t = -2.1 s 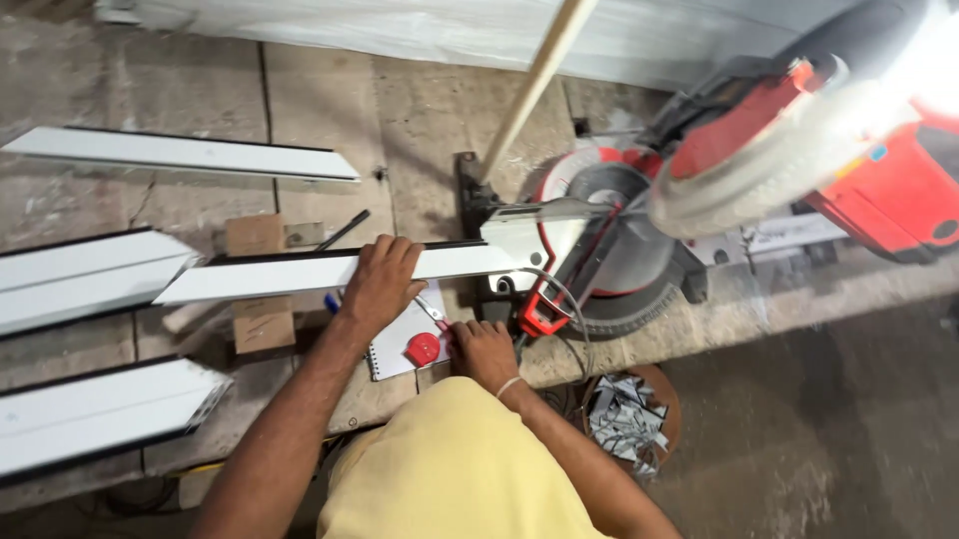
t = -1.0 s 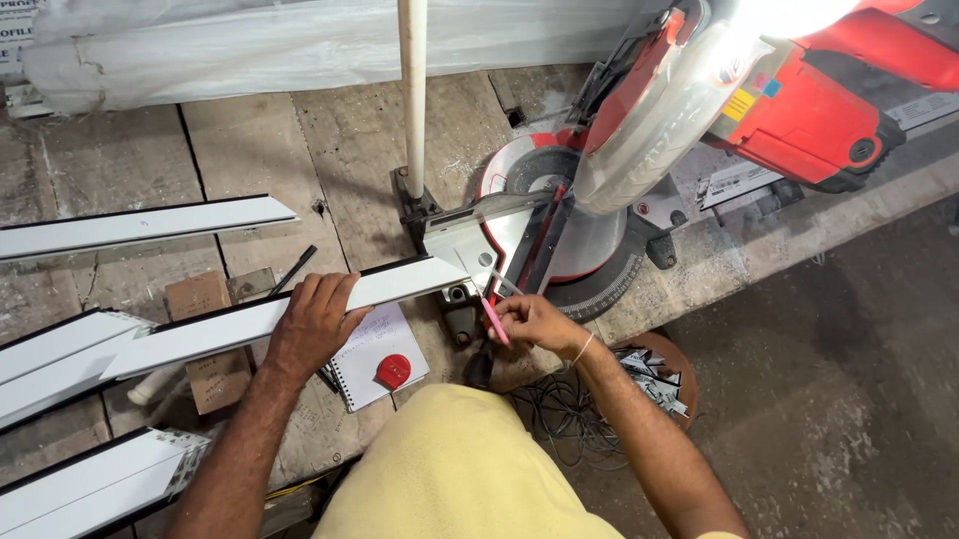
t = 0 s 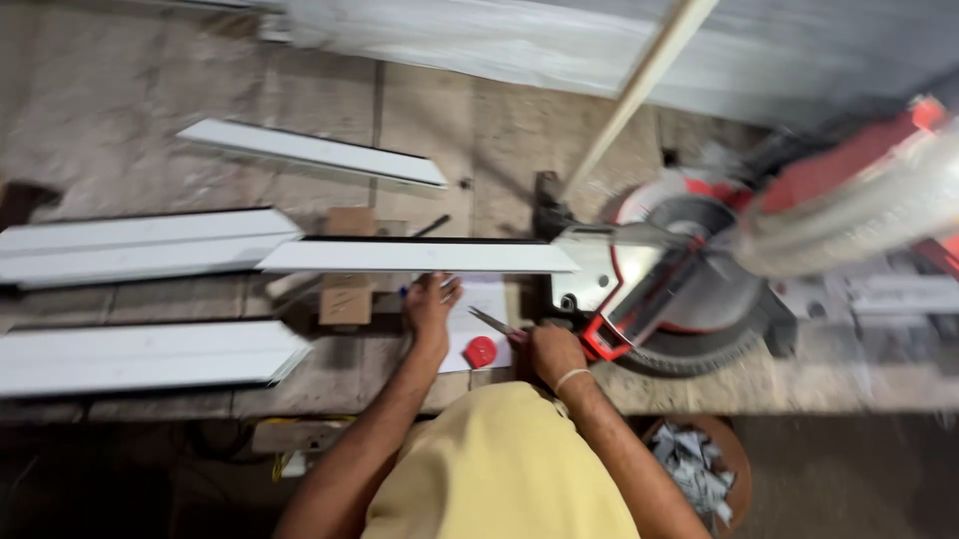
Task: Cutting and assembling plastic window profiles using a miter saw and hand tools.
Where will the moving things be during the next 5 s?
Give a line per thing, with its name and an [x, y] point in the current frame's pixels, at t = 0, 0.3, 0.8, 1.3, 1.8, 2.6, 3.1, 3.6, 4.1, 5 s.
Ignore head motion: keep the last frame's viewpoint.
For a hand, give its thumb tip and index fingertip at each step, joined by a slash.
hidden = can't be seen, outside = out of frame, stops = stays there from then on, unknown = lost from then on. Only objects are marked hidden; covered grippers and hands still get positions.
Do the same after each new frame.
white mitered window profile: [417, 256] [426, 256] [429, 253] [426, 252] [413, 239] [362, 145] [274, 197] [244, 147] [325, 193] [329, 183]
white pen: [445, 281] [420, 279] [418, 281] [415, 278] [410, 273] [416, 287] stops
left hand: [438, 275]/[439, 273] [444, 269]/[445, 274] [428, 266]/[447, 269] [425, 266]/[445, 269] [431, 259]/[444, 265] [446, 306]/[454, 296] [265, 189]/[201, 104] [268, 114]/[213, 144] [318, 162]/[304, 194] [478, 255]/[478, 241]
right hand: [530, 343]/[536, 340] [489, 294]/[505, 261] [495, 276]/[496, 240] [494, 276]/[494, 240] [496, 267]/[492, 240] [437, 187]/[446, 163] [336, 131]/[309, 83] [376, 174]/[376, 133] [425, 202]/[420, 174] [531, 339]/[539, 331]

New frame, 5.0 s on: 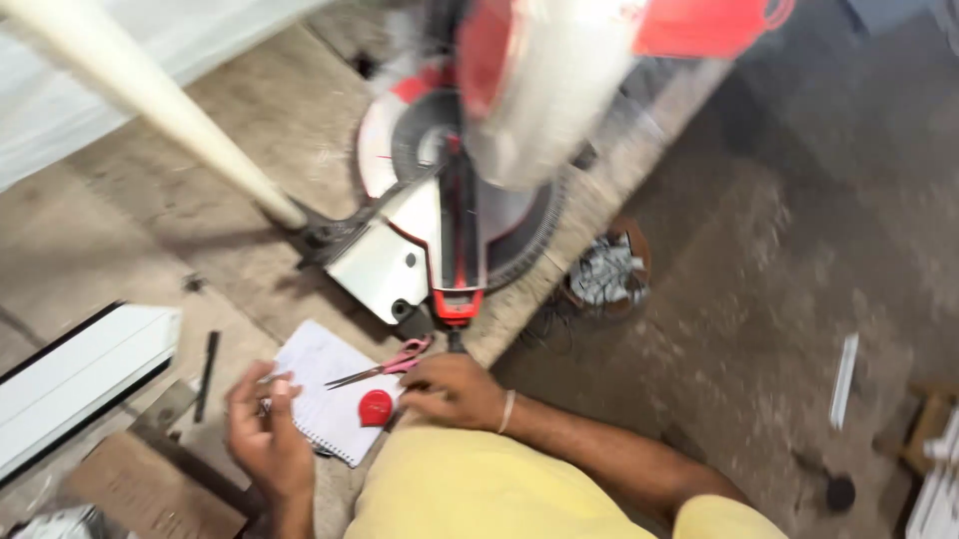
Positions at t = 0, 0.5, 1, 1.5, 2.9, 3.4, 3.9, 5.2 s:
grey rubber gasket cord: [551, 317] [551, 317] [551, 317] [551, 317] [526, 317] [559, 320] [628, 399] [632, 313]
left hand: [281, 383]/[267, 365] [475, 380]/[470, 365] [525, 427]/[523, 411] [543, 403]/[543, 383] unknown
right hand: [406, 404]/[406, 386] [616, 357]/[612, 369] [622, 366]/[615, 373] [657, 406]/[647, 408] [513, 341]/[517, 331] [542, 385]/[542, 385] [626, 391]/[599, 383] [774, 330]/[773, 322]

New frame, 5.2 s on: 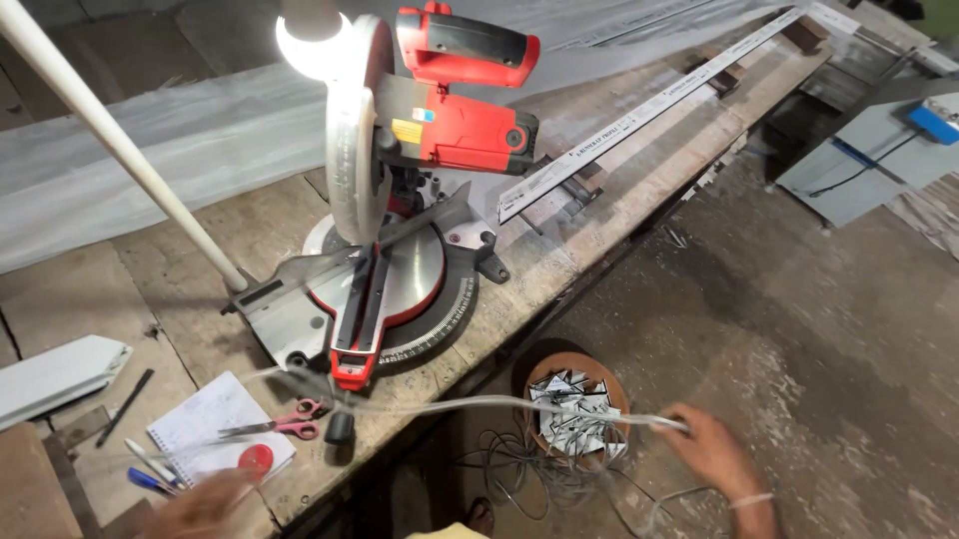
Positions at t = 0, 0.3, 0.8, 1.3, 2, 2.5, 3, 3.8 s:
grey rubber gasket cord: [509, 401] [449, 388] [679, 144] [542, 139] [437, 205] [422, 304] outside outside
left hand: outside/[291, 525] [462, 451]/[464, 436] [438, 229]/[438, 212] [467, 93]/[442, 70] unknown
right hand: [654, 433]/[657, 427] [449, 469]/[456, 420] [693, 49]/[696, 43] [477, 68]/[461, 69] [436, 257]/[443, 231] [466, 219]/[440, 206] outside [240, 515]/[224, 470]

